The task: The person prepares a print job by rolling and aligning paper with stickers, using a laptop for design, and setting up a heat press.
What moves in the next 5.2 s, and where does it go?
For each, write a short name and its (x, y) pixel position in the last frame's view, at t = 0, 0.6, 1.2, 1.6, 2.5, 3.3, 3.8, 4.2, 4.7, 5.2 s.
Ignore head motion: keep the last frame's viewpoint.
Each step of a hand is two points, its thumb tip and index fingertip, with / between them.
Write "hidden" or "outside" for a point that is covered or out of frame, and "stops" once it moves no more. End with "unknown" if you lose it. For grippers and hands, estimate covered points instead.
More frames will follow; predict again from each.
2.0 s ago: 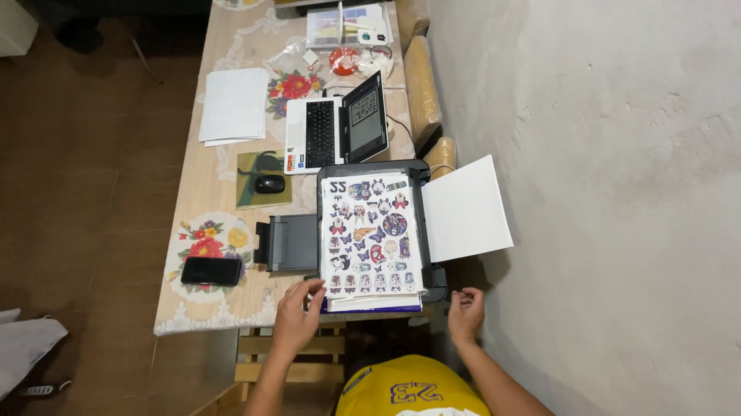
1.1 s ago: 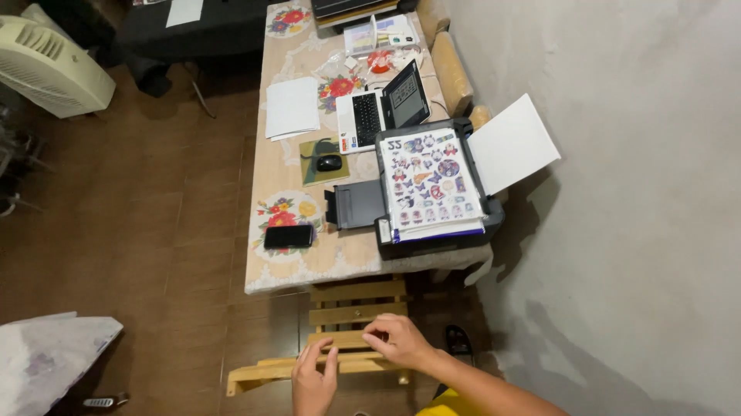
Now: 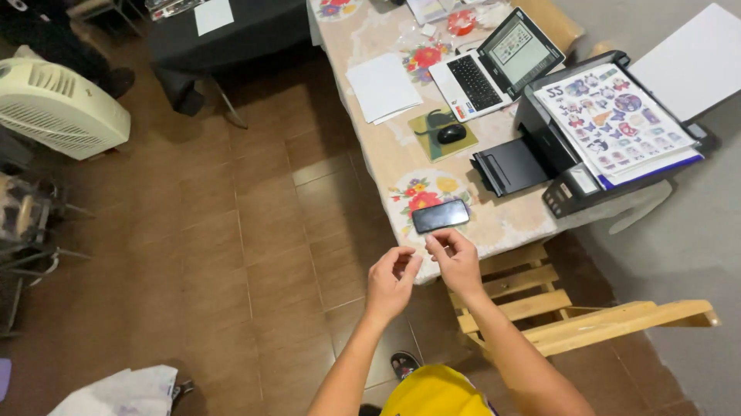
left hand: (418, 258)/(415, 253) (306, 191)/(310, 196) (336, 123)/(337, 124) (364, 93)/(366, 95) (399, 93)/(401, 95) (404, 88)/(396, 91) stops
right hand: (430, 238)/(429, 236) (358, 192)/(361, 191) (373, 142)/(378, 143) (394, 106)/(400, 108) (441, 125)/(458, 125) (453, 133)/(462, 126) stops

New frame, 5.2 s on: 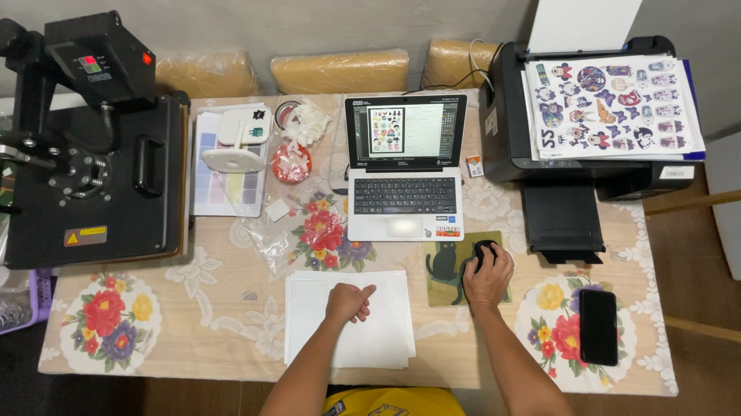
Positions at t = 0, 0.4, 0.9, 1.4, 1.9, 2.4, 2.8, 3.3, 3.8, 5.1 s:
left hand: (372, 290)/(368, 306) (371, 290)/(368, 306) (371, 290)/(367, 306) (372, 290)/(368, 306) (371, 290)/(368, 306) (371, 289)/(368, 306) (371, 290)/(368, 306) (372, 290)/(368, 306) (371, 289)/(368, 306) (362, 311)/(357, 303)
right hand: (478, 257)/(483, 247) (479, 257)/(483, 247) (478, 257)/(483, 247) (478, 257)/(482, 247) (479, 258)/(486, 240) (478, 258)/(486, 240) (478, 258)/(486, 241) (478, 258)/(487, 242) (476, 253)/(487, 241) (430, 346)/(429, 341)

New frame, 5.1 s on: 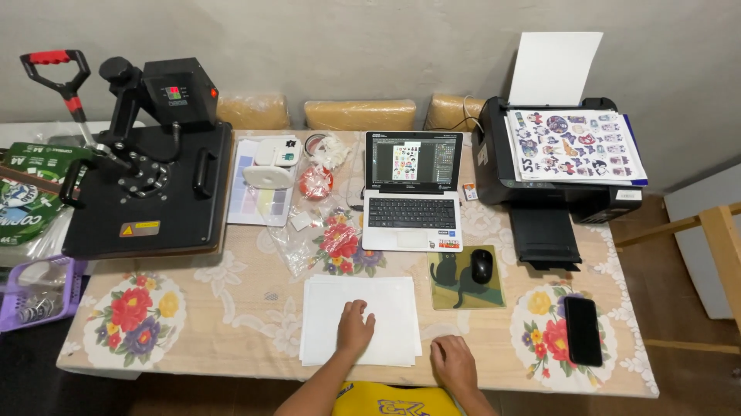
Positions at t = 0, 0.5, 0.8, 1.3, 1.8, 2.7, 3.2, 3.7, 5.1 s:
left hand: (371, 313)/(367, 306) (370, 335)/(363, 312) (371, 335)/(364, 311) (371, 335)/(362, 310) (370, 341)/(360, 310) stops
right hand: (433, 345)/(432, 342) (423, 357)/(430, 346) (423, 361)/(430, 344) (427, 351)/(429, 344) (458, 292)/(462, 281) (466, 272)/(475, 251) stops

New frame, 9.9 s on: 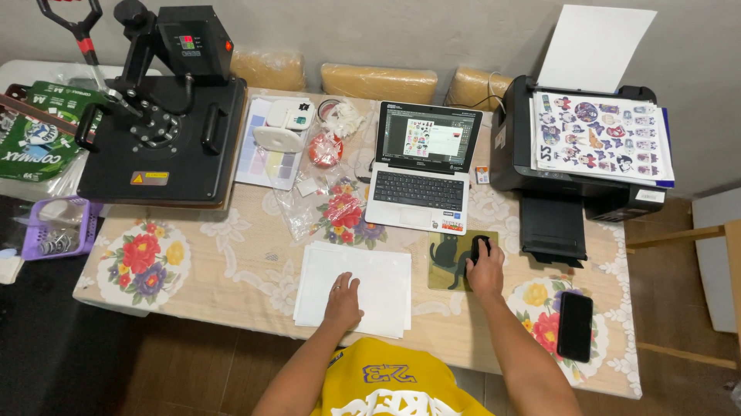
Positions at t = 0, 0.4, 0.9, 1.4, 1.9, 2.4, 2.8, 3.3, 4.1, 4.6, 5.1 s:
right hand: (468, 259)/(481, 239) (468, 258)/(482, 239) (468, 259)/(484, 242) (468, 260)/(483, 242) (468, 260)/(484, 242) (467, 261)/(484, 241) (456, 279)/(482, 258) (428, 325)/(444, 305) stops

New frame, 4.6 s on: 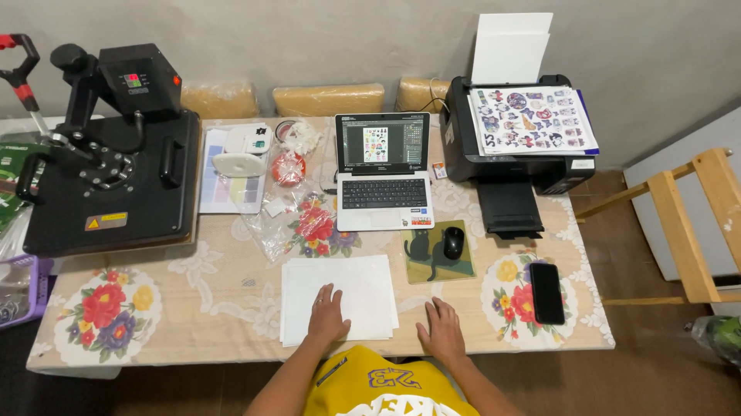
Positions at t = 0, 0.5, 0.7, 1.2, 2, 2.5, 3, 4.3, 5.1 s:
left hand: (349, 321)/(339, 290) (349, 321)/(339, 291) (350, 321)/(339, 291) (350, 322)/(339, 291) (351, 322)/(340, 292) (351, 322)/(340, 292) (352, 323)/(340, 292) (225, 374)/(225, 366) (68, 275)/(66, 263)
right hand: (417, 323)/(427, 301) (419, 322)/(427, 302) (419, 322)/(427, 302) (419, 323)/(427, 302) (418, 323)/(426, 302) (419, 323)/(427, 303) (419, 324)/(426, 303) (300, 324)/(310, 312) (167, 203)/(177, 185)

